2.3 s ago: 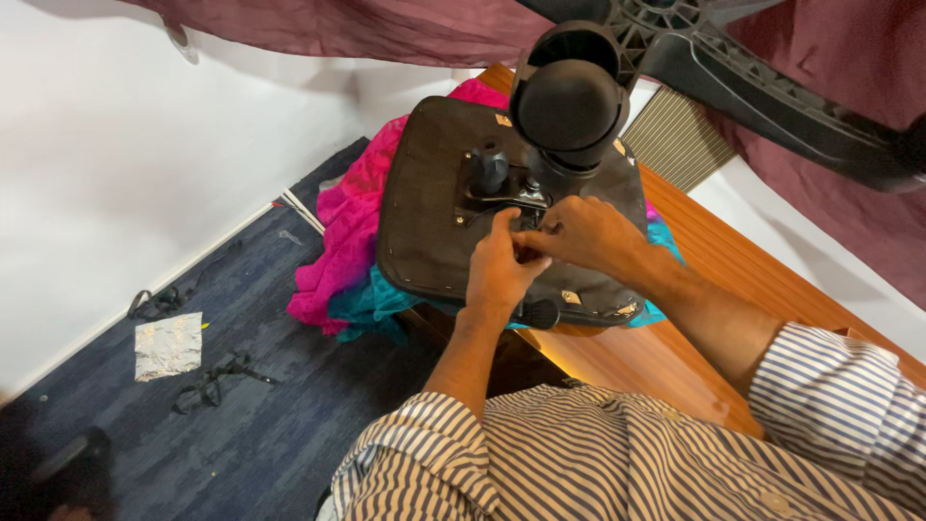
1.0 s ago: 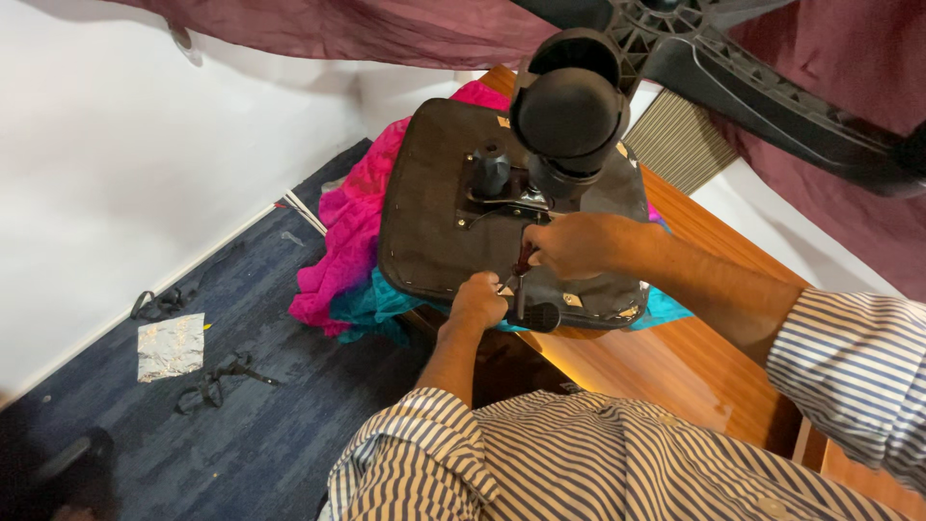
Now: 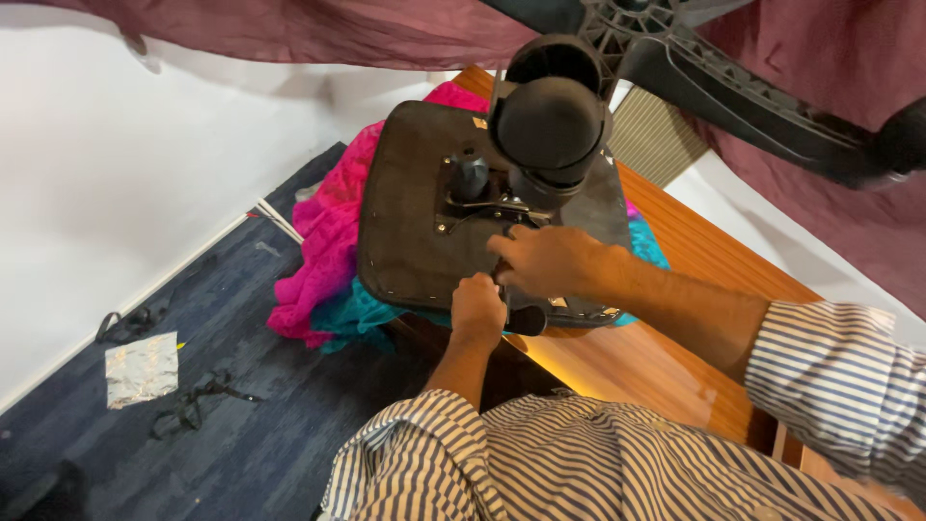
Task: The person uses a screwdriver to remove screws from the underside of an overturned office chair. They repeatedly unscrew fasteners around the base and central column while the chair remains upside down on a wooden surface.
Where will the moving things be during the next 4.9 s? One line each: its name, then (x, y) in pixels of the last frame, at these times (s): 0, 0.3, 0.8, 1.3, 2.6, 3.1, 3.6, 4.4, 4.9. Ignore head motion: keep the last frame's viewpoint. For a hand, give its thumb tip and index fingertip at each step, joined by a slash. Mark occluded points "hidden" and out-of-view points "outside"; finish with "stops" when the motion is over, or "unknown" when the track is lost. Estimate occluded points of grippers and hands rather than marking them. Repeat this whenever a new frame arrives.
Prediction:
left hand: (497, 291)/(489, 292) (496, 301)/(492, 293) (504, 289)/(489, 298) (503, 291)/(493, 294) (506, 297)/(493, 295) (499, 296)/(491, 298) (526, 280)/(509, 268) (509, 278)/(509, 273) (518, 279)/(519, 265)
right hand: (504, 282)/(503, 254) (517, 285)/(515, 269) (509, 279)/(521, 276) (499, 264)/(534, 280) (500, 268)/(536, 276) (518, 284)/(509, 265) (503, 268)/(531, 278) (502, 285)/(527, 270) (507, 279)/(514, 259)

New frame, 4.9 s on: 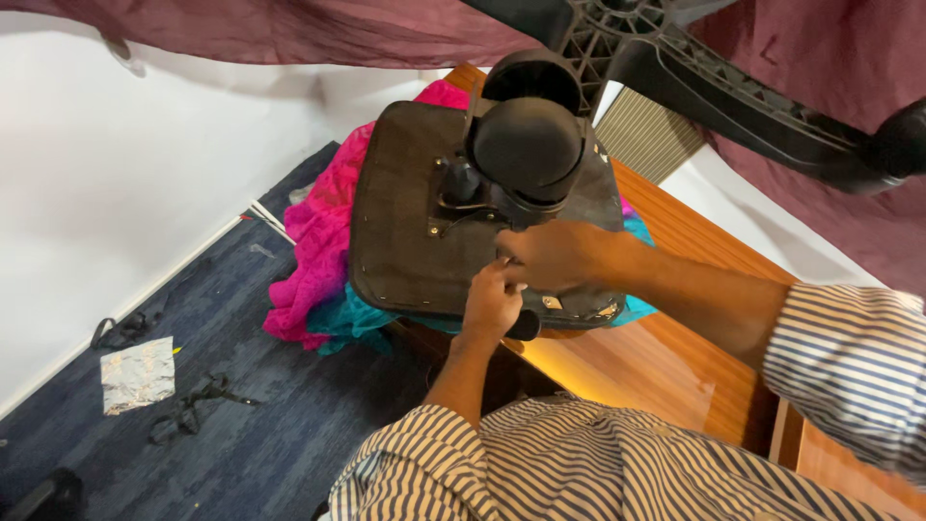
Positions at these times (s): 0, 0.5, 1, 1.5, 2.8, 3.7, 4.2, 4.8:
dark red-handled screwdriver: (508, 266) (511, 265) (514, 257) (515, 255) (618, 282) (591, 286) (592, 290) (578, 292)
left hand: (518, 279)/(520, 265) (524, 274)/(505, 258) (523, 268)/(507, 254) (526, 270)/(511, 251) (587, 298)/(595, 274) (554, 314)/(550, 305) (564, 311)/(552, 307) (558, 322)/(553, 316)
right hand: (509, 281)/(516, 260) (510, 258)/(515, 246) (511, 265)/(531, 247) (507, 262)/(518, 239) (619, 290)/(616, 271) (598, 293)/(597, 269) (592, 280)/(602, 279) (586, 294)/(588, 280)

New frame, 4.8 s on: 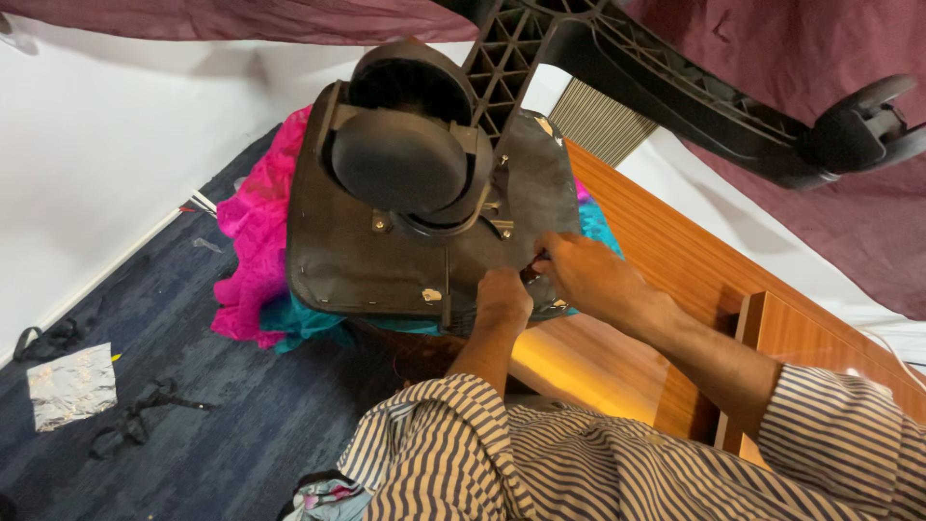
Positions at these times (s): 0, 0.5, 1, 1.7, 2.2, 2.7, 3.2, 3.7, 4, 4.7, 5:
dark red-handled screwdriver: (535, 266) (543, 261) (549, 263) (553, 259) (546, 261) (553, 259) (571, 263) (612, 281) (611, 282) (576, 272) (582, 265)
left hand: (518, 297)/(513, 291) (519, 294)/(516, 287) (550, 276)/(535, 255) (558, 284)/(546, 263) (555, 283)/(536, 262) (557, 282)/(541, 258) (527, 285)/(524, 265) (556, 319)/(558, 300) (560, 325)/(558, 309) (557, 280)/(561, 249) (578, 277)/(571, 266)
right hand: (541, 270)/(543, 255) (536, 256)/(547, 233) (561, 275)/(541, 256) (544, 266)/(543, 240) (550, 264)/(554, 243) (549, 271)/(537, 247) (578, 274)/(571, 257) (615, 288)/(611, 271) (615, 291)/(609, 273) (586, 281)/(573, 272) (578, 282)/(574, 260)

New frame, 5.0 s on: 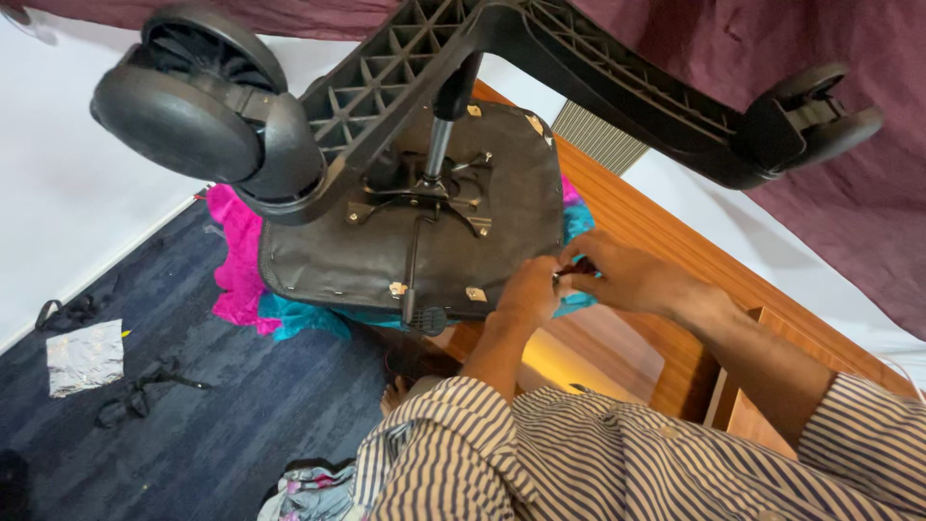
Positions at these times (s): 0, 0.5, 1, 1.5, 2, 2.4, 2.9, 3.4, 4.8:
dark red-handled screwdriver: (573, 268) (580, 267) (576, 268) (579, 265) (580, 258) (578, 258) (578, 261) (583, 257) (592, 277)
left hand: (569, 281)/(563, 269) (558, 278)/(571, 262) (584, 293)/(564, 267) (583, 291)/(583, 251) (575, 289)/(568, 259) (582, 287)/(577, 256) (585, 287)/(574, 254) (587, 280)/(580, 252) (597, 296)/(592, 277)
right hand: (565, 283)/(563, 262) (587, 276)/(580, 259) (588, 268)/(583, 261) (589, 277)/(562, 256) (580, 274)/(565, 254) (575, 271)/(569, 254) (578, 255)/(578, 247) (588, 262)/(570, 247) (600, 269)/(598, 260)

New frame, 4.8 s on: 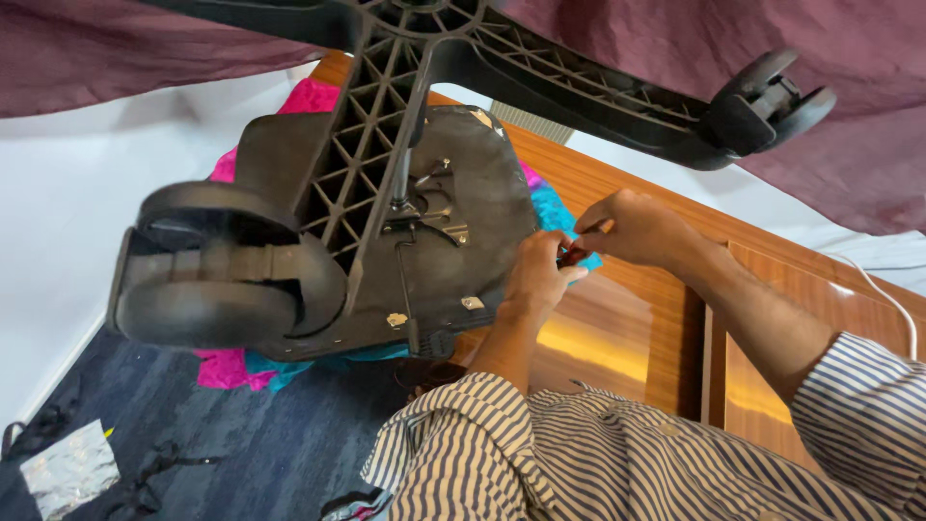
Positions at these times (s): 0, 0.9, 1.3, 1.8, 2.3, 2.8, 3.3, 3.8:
left hand: (585, 269)/(575, 250) (591, 254)/(585, 243) (591, 258)/(577, 249) (589, 255)/(577, 239) (586, 253)/(581, 235) (589, 256)/(583, 237) (586, 258)/(583, 227) (575, 261)/(566, 216)
right hand: (582, 244)/(579, 234) (575, 238)/(595, 240) (581, 240)/(594, 235) (586, 233)/(611, 236) (586, 232)/(597, 217) (578, 248)/(568, 230) (572, 242)/(573, 214) (570, 251)/(557, 234)

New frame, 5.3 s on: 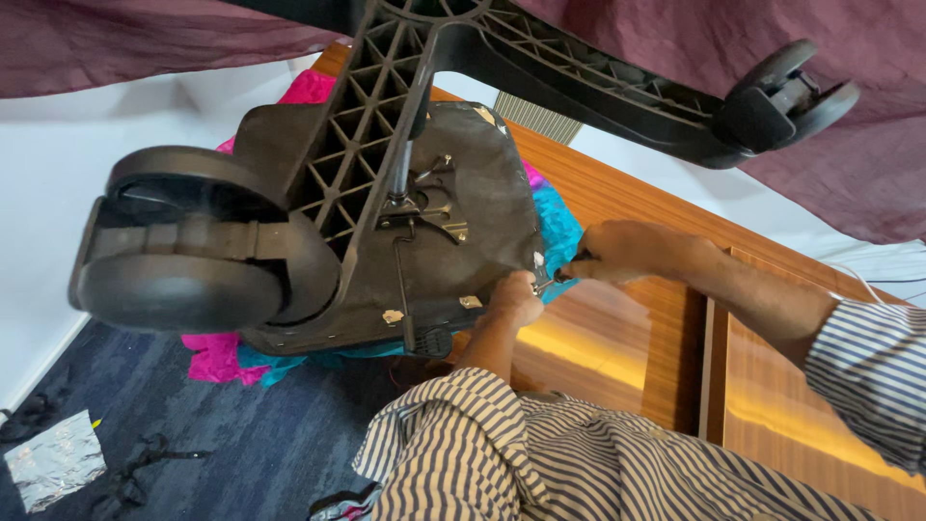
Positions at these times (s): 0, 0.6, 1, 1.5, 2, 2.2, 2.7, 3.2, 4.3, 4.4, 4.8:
left hand: (532, 295)/(535, 284) (548, 292)/(548, 289) (557, 289)/(549, 285) (553, 289)/(554, 288) (558, 291)/(546, 289) (559, 294)/(551, 293) (552, 290)/(551, 292) (585, 284)/(577, 277) (586, 285)/(577, 278) (583, 278)/(578, 272) (580, 280)/(573, 270)
right hand: (566, 276)/(593, 278) (586, 287)/(569, 276) (559, 277)/(575, 280) (594, 291)/(560, 274) (559, 270)/(566, 279) (564, 266)/(570, 286) (572, 281)/(577, 274) (578, 270)/(583, 294) (562, 273)/(581, 261) (584, 296)/(574, 270) (578, 273)/(593, 274)

